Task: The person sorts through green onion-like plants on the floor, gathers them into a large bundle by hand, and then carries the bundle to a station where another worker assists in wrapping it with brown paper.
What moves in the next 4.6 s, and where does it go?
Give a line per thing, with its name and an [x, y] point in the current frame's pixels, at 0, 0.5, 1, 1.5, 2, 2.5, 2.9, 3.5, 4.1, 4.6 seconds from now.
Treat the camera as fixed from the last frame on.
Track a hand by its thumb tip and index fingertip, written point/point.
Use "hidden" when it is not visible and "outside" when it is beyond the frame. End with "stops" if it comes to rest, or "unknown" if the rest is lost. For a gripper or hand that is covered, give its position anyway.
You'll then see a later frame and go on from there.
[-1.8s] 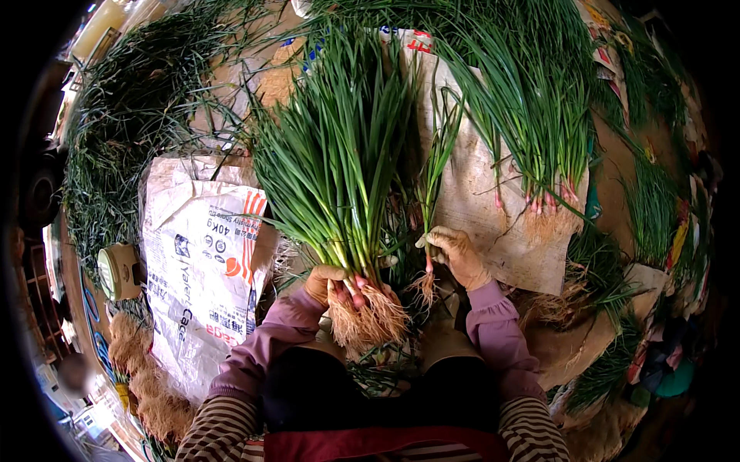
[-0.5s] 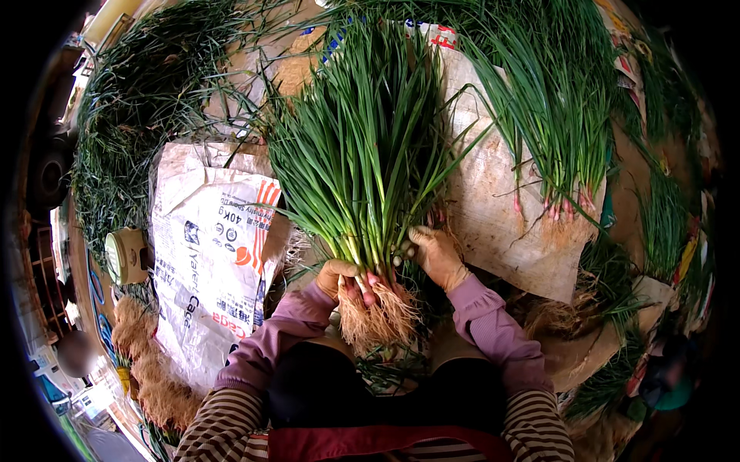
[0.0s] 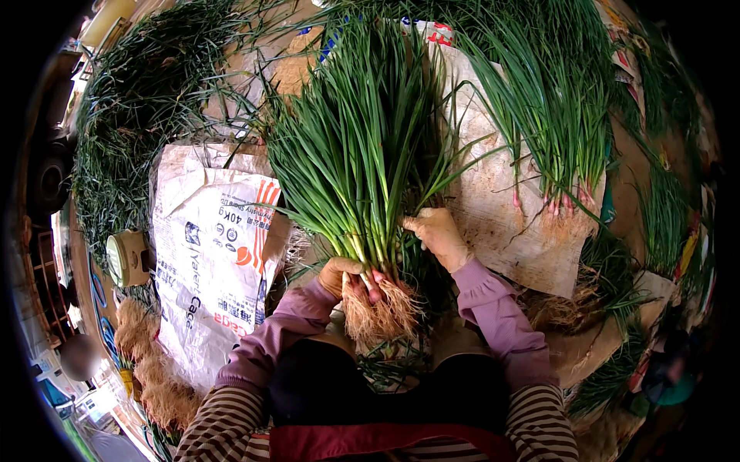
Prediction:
large bundle of green onions: [361, 191] [362, 191] [351, 183] [361, 190] [361, 193] [364, 191] [365, 195] [359, 193] [273, 201] [182, 200]
left hand: [357, 265]/[378, 273] [354, 265]/[374, 276] [333, 272]/[378, 250] [345, 256]/[369, 268] [352, 258]/[377, 268] [351, 257]/[373, 264] [355, 264]/[380, 266] [358, 255]/[387, 271] [301, 216]/[347, 194] [167, 281]/[175, 265]
right hand: [405, 220]/[414, 229] [408, 239]/[410, 241] [495, 214]/[502, 220] [415, 263]/[420, 275] [412, 215]/[410, 226] [397, 238]/[389, 251] [401, 245]/[390, 235] [467, 284]/[472, 280] [407, 335]/[367, 242] [487, 303]/[470, 306]

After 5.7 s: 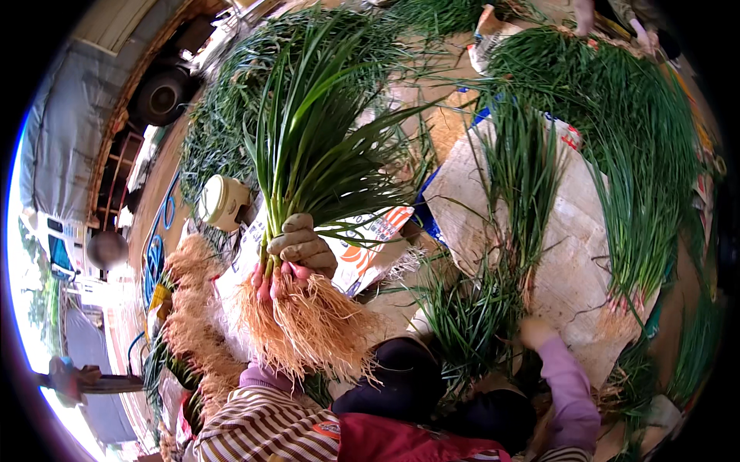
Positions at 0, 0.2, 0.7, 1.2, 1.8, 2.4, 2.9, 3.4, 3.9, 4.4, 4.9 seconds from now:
large bundle of green onions: [298, 196] [260, 199] [234, 222] [320, 262] [332, 264] [324, 255] stops
small bunch of green onions: [523, 191] [523, 191] [523, 191] [523, 191] [523, 191] [523, 191] [523, 191] [523, 191] [530, 178] [601, 205] [588, 190]
a few green onions: hidden hidden hidden hidden hidden hidden hidden [582, 204] [606, 221] hidden hidden
pile of loose onion leaves: [468, 318] [468, 318] [468, 318] [468, 318] [468, 318] [495, 331] [467, 349] [468, 355] stops
left hand: [287, 245]/[305, 235] [246, 245]/[262, 237] [245, 250]/[264, 238] [357, 297]/[357, 298] [343, 305]/[326, 306] [491, 327]/[511, 314] [450, 360]/[454, 361] [506, 230]/[490, 219] [512, 213]/[511, 215] [580, 224]/[581, 228] [517, 232]/[519, 222]
right hand: [535, 330]/[539, 325] [540, 320]/[547, 312] [524, 339]/[530, 331] [528, 345]/[534, 338] [547, 306]/[552, 307] [561, 283]/[562, 284] [533, 301]/[539, 306] [583, 260]/[583, 256] [549, 233]/[561, 229] [624, 247]/[614, 250] [605, 343]/[609, 342]

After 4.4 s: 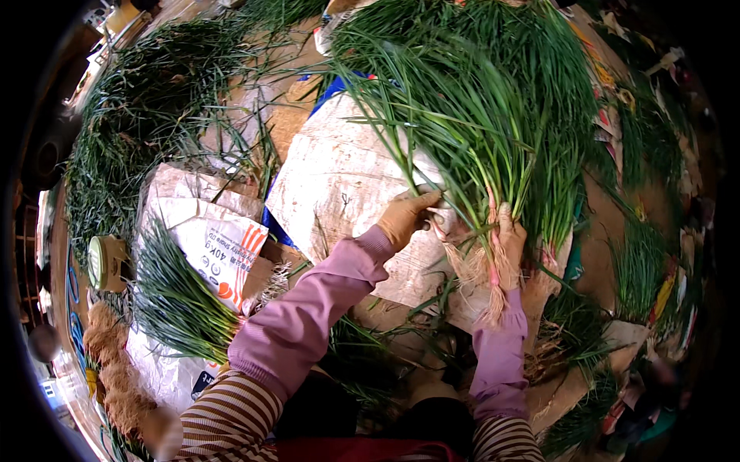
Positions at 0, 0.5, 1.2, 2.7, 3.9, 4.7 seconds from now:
small bunch of green onions: [457, 167] [439, 153] [439, 153] [439, 153] [439, 153] hidden
single green onion: hidden hidden hidden [407, 260] [434, 267] [88, 288]
left hand: [431, 197]/[436, 199] [364, 219]/[366, 207] [420, 210]/[420, 213] [392, 355]/[392, 355] [385, 352]/[387, 352] [125, 308]/[123, 301]
right hand: [498, 208]/[486, 213] [506, 310]/[511, 305] [438, 355]/[441, 350] [436, 301]/[430, 310] [419, 342]/[434, 329] [423, 351]/[429, 331]

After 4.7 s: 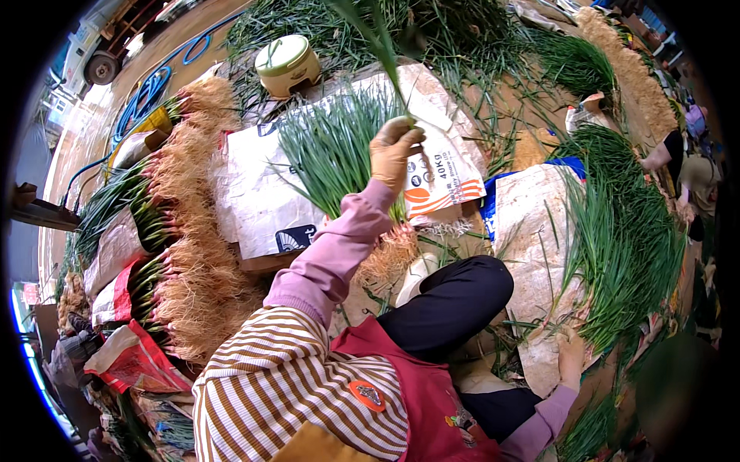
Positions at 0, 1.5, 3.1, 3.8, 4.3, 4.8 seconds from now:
large bundle of green onions: [345, 167] [356, 171] [482, 154] stops
white printed 40kg sack: [335, 179] [371, 162] [444, 148] stops
black square cushion: hidden hidden [367, 367] [536, 152] [580, 190] [581, 176]
left hand: [420, 134]/[416, 126] [379, 208]/[334, 214] [444, 431]/[440, 432] [399, 402]/[393, 399] [394, 372]/[387, 368] [407, 356]/[400, 354]
right hand: [559, 336]/[562, 329] [476, 190]/[473, 193] [360, 346]/[351, 324] [592, 183]/[573, 188] [576, 234]/[582, 236] [597, 260]/[585, 271]

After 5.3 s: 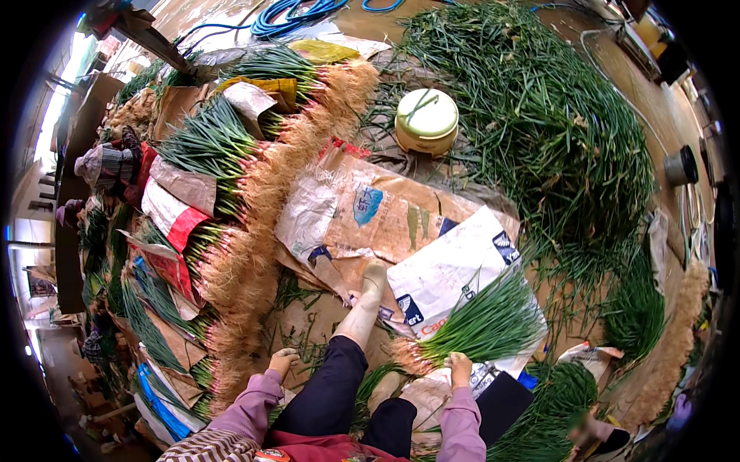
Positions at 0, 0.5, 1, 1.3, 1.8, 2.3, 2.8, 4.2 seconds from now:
round stool with pale green lid: [427, 121] [427, 121] [431, 121] [421, 107] [443, 34] outside [321, 1] [320, 10]
left hand: [296, 355]/[295, 350] [293, 271]/[295, 269] [306, 259]/[305, 262] [315, 221]/[314, 226] [305, 170]/[306, 171] [311, 113]/[311, 118] [378, 84]/[381, 93] [289, 105]/[283, 116]
right hand: [453, 354]/[449, 354] [453, 193]/[452, 194] [453, 120]/[463, 125] [441, 109]/[446, 113] [447, 42]/[448, 44] outside outside [357, 37]/[358, 41]

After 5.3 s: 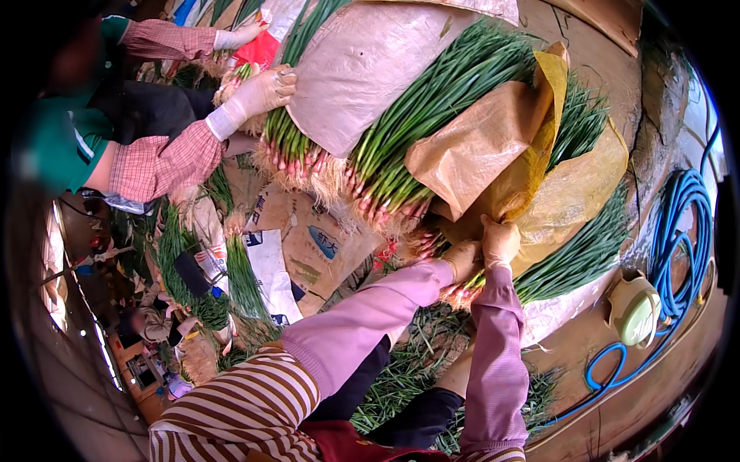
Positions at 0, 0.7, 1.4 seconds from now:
yellow sack holding green onions: [549, 196] [536, 185] [532, 180]
left hand: [487, 262]/[489, 254] [354, 155]/[346, 141] [327, 131]/[319, 133]
right hand: [484, 215]/[496, 229] [486, 221]/[490, 217] [487, 224]/[499, 214]

